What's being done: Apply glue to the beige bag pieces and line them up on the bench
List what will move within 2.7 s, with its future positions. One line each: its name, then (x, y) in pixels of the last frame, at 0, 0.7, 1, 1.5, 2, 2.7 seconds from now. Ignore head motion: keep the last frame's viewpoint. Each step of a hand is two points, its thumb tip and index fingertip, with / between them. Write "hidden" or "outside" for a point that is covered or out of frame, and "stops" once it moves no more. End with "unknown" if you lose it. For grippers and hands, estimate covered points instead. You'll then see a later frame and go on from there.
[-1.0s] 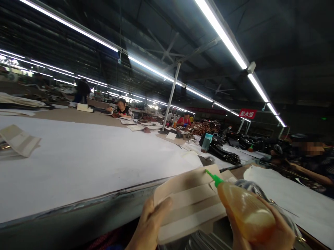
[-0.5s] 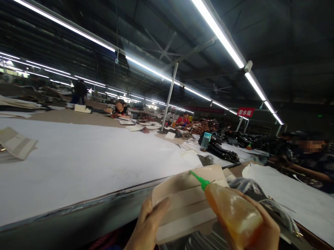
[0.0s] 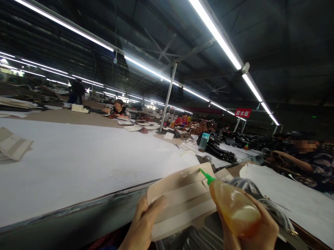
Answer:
amber glue bottle with green nozzle: (233, 205) (243, 200) (238, 204) (244, 200) (239, 201) (232, 203)
beige striped bag piece: (182, 200) (182, 199) (180, 200) (179, 199) (174, 196) (174, 198)
left hand: (165, 194)/(160, 184) (163, 192)/(161, 183) (161, 194)/(161, 186) (156, 192)/(155, 187) (154, 189)/(152, 179) (157, 191)/(157, 187)
right hand: (218, 206)/(233, 193) (224, 197)/(249, 188) (227, 198)/(251, 189) (228, 198)/(256, 189) unknown

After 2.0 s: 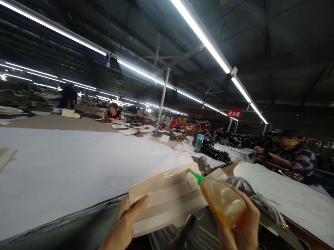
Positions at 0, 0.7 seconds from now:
left hand: (148, 194)/(147, 183) (151, 195)/(151, 191)

